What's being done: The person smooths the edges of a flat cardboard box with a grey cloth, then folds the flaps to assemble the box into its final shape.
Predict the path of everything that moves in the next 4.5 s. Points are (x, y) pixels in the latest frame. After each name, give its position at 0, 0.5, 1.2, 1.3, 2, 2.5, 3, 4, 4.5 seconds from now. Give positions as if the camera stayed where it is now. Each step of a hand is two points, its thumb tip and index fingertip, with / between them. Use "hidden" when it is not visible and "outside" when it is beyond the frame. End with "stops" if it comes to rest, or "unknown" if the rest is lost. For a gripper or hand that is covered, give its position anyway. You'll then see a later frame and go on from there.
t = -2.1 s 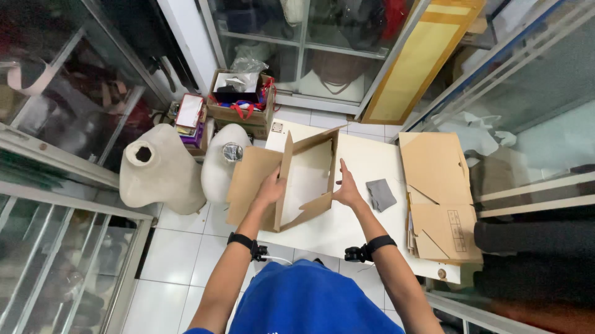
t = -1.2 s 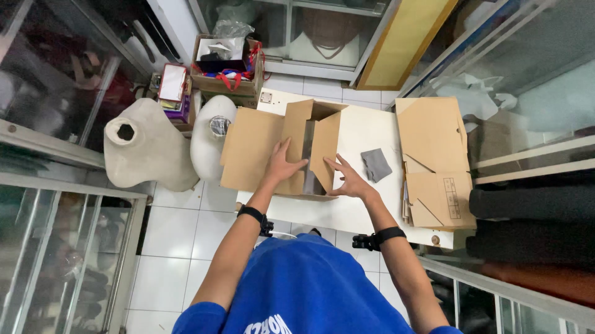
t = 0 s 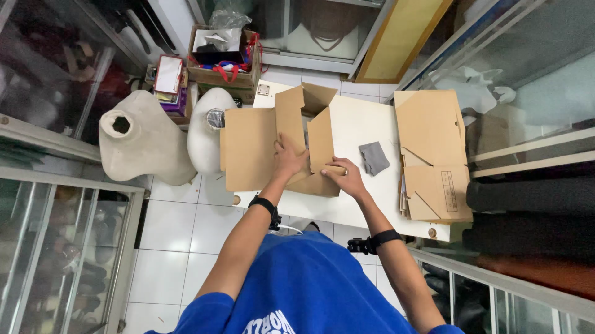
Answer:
left hand: (311, 152)/(279, 131) (303, 154)/(276, 132) (310, 155)/(276, 132) (311, 153)/(272, 133) (312, 170)/(282, 135) (311, 173)/(280, 139) (309, 173)/(275, 141) (309, 152)/(279, 136) (306, 153)/(276, 138)
right hand: (323, 172)/(327, 163) (320, 182)/(319, 171) (321, 205)/(310, 197) (320, 203)/(311, 195) (316, 192)/(313, 179) (323, 131)/(322, 112) (321, 126)/(324, 100) (323, 173)/(329, 174) (325, 170)/(330, 171)

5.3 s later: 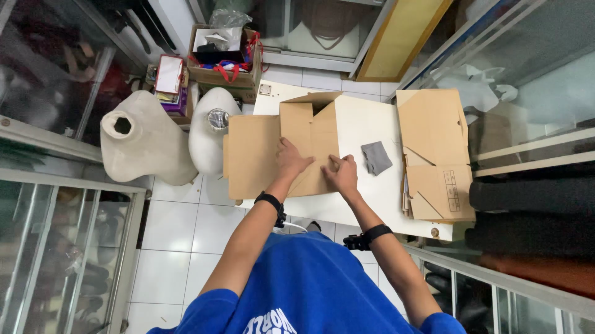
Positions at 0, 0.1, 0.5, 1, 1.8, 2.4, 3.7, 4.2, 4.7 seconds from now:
brown cardboard box with hinged lid: (297, 150) (296, 150) (295, 160) (294, 163) (292, 164) (294, 163) (333, 98) (318, 116) (308, 124)
left hand: (314, 159)/(279, 136) (313, 160)/(278, 137) (309, 164)/(281, 135) (309, 161)/(284, 135) (308, 160)/(284, 134) (308, 159)/(282, 134) (311, 101)/(303, 91) (294, 131)/(291, 116) (293, 159)/(265, 145)
right hand: (322, 169)/(332, 156) (321, 170)/(331, 158) (336, 129)/(355, 110) (325, 142)/(331, 141) (322, 148)/(341, 136) (323, 149)/(339, 142) (388, 119)/(378, 114) (342, 158)/(360, 133) (328, 176)/(326, 163)

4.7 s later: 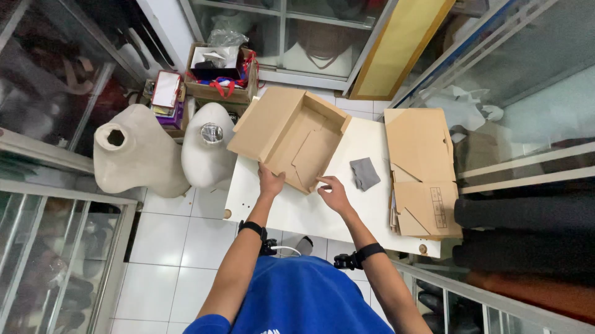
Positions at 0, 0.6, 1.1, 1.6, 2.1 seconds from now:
brown cardboard box with hinged lid: (299, 139) (309, 156) (320, 153) (315, 162) (307, 176)
left hand: (285, 173)/(258, 158) (277, 179)/(265, 155) (279, 170)/(276, 144) (271, 164)/(270, 145) (264, 152)/(258, 152)
right hand: (319, 190)/(317, 177) (354, 176)/(367, 156) (362, 172)/(370, 165) (358, 177)/(361, 163) (350, 190)/(354, 175)

